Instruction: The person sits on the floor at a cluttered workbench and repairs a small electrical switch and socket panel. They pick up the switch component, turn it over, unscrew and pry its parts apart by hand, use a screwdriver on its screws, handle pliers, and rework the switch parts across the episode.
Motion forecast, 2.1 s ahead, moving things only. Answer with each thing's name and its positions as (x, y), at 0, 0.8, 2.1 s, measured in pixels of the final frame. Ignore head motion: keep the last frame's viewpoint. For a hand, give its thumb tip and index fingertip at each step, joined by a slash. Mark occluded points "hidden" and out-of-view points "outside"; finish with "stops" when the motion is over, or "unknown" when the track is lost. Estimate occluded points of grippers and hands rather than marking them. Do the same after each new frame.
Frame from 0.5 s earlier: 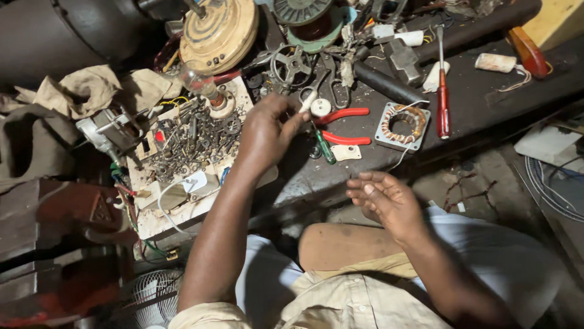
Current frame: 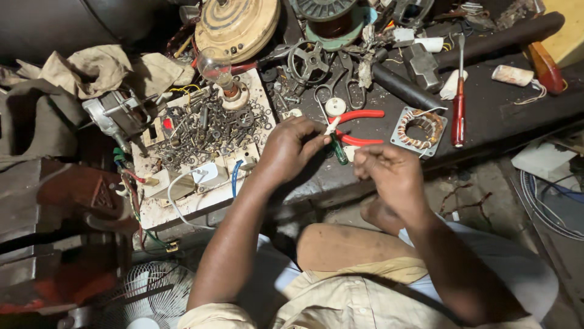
small white switch component: (333, 125) (339, 123) (345, 128)
left hand: (329, 140)/(322, 132) (338, 142)/(335, 133) (345, 147)/(342, 132)
right hand: (362, 156)/(358, 152) (354, 140)/(352, 127) (350, 140)/(353, 131)

